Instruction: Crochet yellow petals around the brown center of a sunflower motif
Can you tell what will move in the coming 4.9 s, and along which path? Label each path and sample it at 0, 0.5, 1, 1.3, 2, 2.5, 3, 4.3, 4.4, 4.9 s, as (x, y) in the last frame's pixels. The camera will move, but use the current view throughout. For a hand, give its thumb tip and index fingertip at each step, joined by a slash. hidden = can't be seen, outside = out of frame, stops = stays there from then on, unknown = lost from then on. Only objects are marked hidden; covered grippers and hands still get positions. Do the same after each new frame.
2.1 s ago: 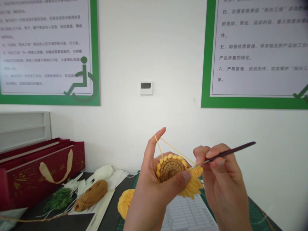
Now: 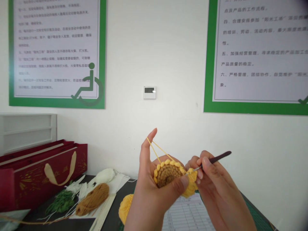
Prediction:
crochet hook with dark maroon handle: (210, 161) (217, 167) (210, 162) (205, 162) (216, 164) (237, 185) (230, 192) (231, 201) (240, 186) (212, 164)
crocheted sunflower motif with brown center and yellow petals: (174, 178) (178, 181) (187, 191) (182, 188) (183, 184) (186, 185) (185, 187) (190, 197) (189, 199) (185, 198)
left hand: (192, 172)/(152, 133) (187, 166)/(154, 133) (156, 150)/(154, 182) (172, 150)/(167, 135) (197, 174)/(181, 147) (205, 179)/(185, 152) (204, 177)/(186, 151) (209, 186)/(196, 160) (203, 187)/(193, 159) (206, 192)/(183, 197)
right hand: (204, 159)/(202, 173) (207, 168)/(202, 169) (210, 162)/(202, 169) (204, 162)/(198, 169) (207, 166)/(202, 169) (219, 180)/(219, 176) (210, 180)/(213, 176) (213, 187)/(213, 187) (215, 181)/(216, 181) (210, 163)/(204, 175)

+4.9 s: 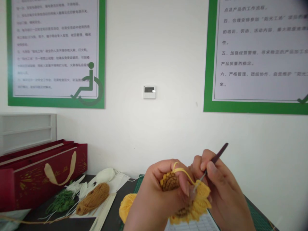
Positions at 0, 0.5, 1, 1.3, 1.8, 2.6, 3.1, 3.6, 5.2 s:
crochet hook with dark maroon handle: (212, 163) (216, 202) (206, 165) (209, 166) (211, 163) (224, 174) (210, 194) (214, 161) (203, 195)
crocheted sunflower motif with brown center and yellow petals: (185, 196) (187, 202) (181, 190) (178, 183) (178, 185) (176, 180) (173, 180) (178, 188) (176, 175)
left hand: (207, 191)/(184, 195) (207, 198)/(179, 184) (204, 190)/(183, 195) (197, 181)/(177, 178) (196, 175)/(181, 149) (195, 170)/(178, 147) (193, 170)/(173, 145) (199, 180)/(181, 149) (193, 170)/(175, 146)
right hand: (210, 161)/(204, 174) (202, 190)/(209, 196) (208, 160)/(203, 175) (197, 169)/(194, 174) (193, 165)/(193, 165) (194, 166)/(196, 166) (192, 172)/(191, 171) (206, 163)/(201, 165) (188, 178)/(191, 182)

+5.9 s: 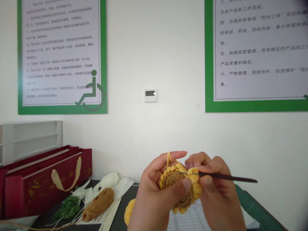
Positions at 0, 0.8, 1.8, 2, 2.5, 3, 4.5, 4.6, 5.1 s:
crochet hook with dark maroon handle: (218, 176) (231, 181) (241, 175) (235, 174) (223, 168) (224, 171) (240, 165) (240, 164) (236, 164)
crocheted sunflower motif with brown center and yellow petals: (180, 187) (188, 190) (189, 203) (191, 208) (185, 198) (189, 206) (187, 184) stops
left hand: (195, 179)/(183, 154) (198, 177)/(183, 153) (200, 196)/(196, 160) (202, 212)/(204, 169) (213, 196)/(197, 164) outside/(214, 186) (203, 183)/(189, 159) (204, 182)/(189, 158) (209, 184)/(190, 159)
right hand: (204, 175)/(202, 174) (210, 178)/(211, 177) (235, 179)/(228, 181) (234, 175)/(224, 179) (221, 168)/(215, 175) (223, 172)/(217, 182) (226, 170)/(220, 171) (225, 168)/(219, 169) (227, 167)/(220, 168)

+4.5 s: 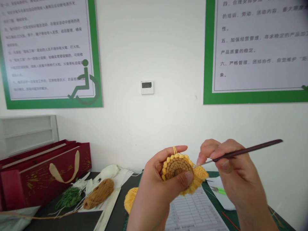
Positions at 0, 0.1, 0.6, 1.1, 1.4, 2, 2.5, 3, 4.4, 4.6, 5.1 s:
crochet hook with dark maroon handle: (236, 153) (235, 153) (232, 153) (243, 176) (239, 186) (234, 186) (230, 188) (241, 169) (220, 197) (229, 186) (217, 189)
crocheted sunflower motif with brown center and yellow petals: (183, 173) (183, 174) (184, 174) (181, 174) (180, 173) (179, 172) (177, 172) (178, 173) (179, 172) (178, 172) (177, 171)
left hand: (198, 172)/(185, 150) (199, 172)/(185, 149) (204, 173)/(186, 150) (197, 168)/(183, 148) (197, 166)/(182, 147) (193, 165)/(177, 143) (192, 163)/(176, 141) (189, 163)/(177, 143) (196, 165)/(177, 142) (196, 164)/(175, 141) (199, 168)/(176, 139)
right hand: (221, 159)/(216, 160) (220, 157)/(215, 158) (223, 156)/(215, 158) (212, 171)/(209, 170) (209, 173)/(206, 174) (204, 174)/(204, 171) (203, 174)/(203, 168) (217, 163)/(214, 162) (202, 175)/(197, 175) (206, 171)/(207, 170) (194, 170)/(199, 174)

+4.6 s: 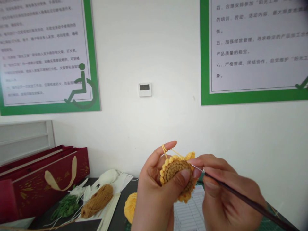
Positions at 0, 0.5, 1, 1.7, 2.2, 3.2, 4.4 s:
crochet hook with dark maroon handle: (231, 191) (219, 193) (199, 183) (232, 160) (246, 191) (238, 163) (222, 167)
crocheted sunflower motif with brown center and yellow petals: (179, 176) (177, 175) (182, 176) (177, 176) (177, 176) (176, 183) (181, 189)
left hand: (196, 168)/(175, 144) (199, 172)/(175, 142) (198, 168)/(175, 144) (190, 165)/(181, 150) (188, 163)/(180, 151) (188, 165)/(179, 148) (184, 159)/(180, 147)
right hand: (207, 174)/(207, 174) (195, 174)/(200, 178) (193, 175)/(197, 186) (212, 159)/(208, 169) (205, 172)/(206, 179) (210, 160)/(210, 175) (205, 173)/(202, 171)

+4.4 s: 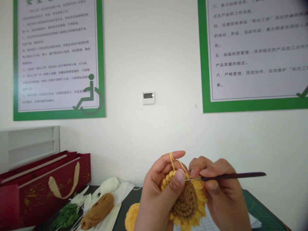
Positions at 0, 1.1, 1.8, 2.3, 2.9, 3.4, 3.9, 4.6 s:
crochet hook with dark maroon handle: (225, 176) hidden (240, 175) (242, 181) (208, 167) (213, 167) (214, 160) (211, 165)
crocheted sunflower motif with brown center and yellow petals: (185, 198) (197, 211) (196, 213) (190, 210) (184, 199) (182, 193) (201, 202) (215, 216)
left hand: (188, 168)/(184, 155) (203, 182)/(201, 164) (209, 199)/(199, 162) (218, 209)/(198, 164) (211, 202)/(202, 174) (202, 177)/(178, 145) (198, 176)/(195, 160) (209, 189)/(192, 159)

